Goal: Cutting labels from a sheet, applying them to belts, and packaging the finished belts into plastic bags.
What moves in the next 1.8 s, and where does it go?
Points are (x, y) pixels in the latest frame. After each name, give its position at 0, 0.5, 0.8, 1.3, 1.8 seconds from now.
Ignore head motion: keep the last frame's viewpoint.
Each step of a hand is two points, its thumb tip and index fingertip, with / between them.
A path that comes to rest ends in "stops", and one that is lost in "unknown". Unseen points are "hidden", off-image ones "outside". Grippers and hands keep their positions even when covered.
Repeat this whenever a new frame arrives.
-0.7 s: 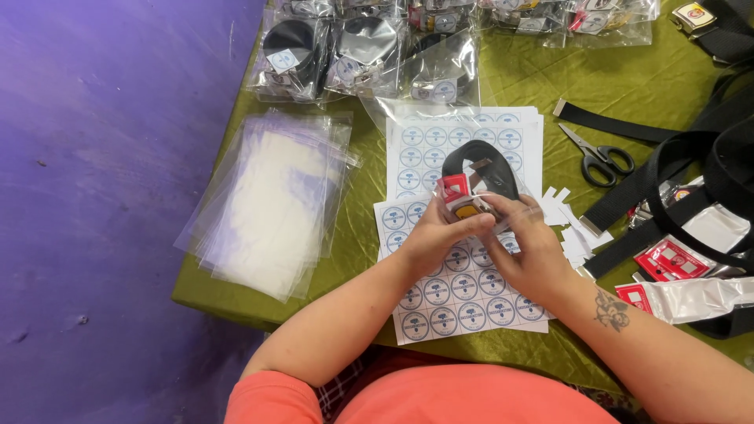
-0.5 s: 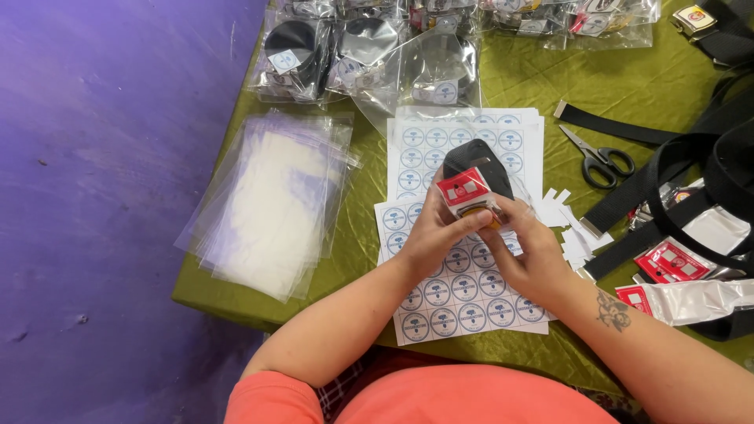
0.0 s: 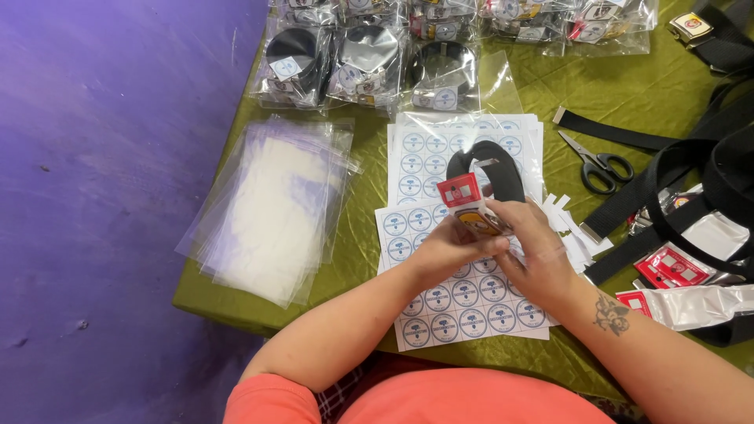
clear plastic bag: (477, 151) (471, 170) (467, 179) (462, 175) (455, 172)
left hand: (522, 243)/(511, 220) (429, 166)/(400, 154) (404, 165)/(381, 139) (457, 247)/(490, 175) (497, 233)/(518, 200)

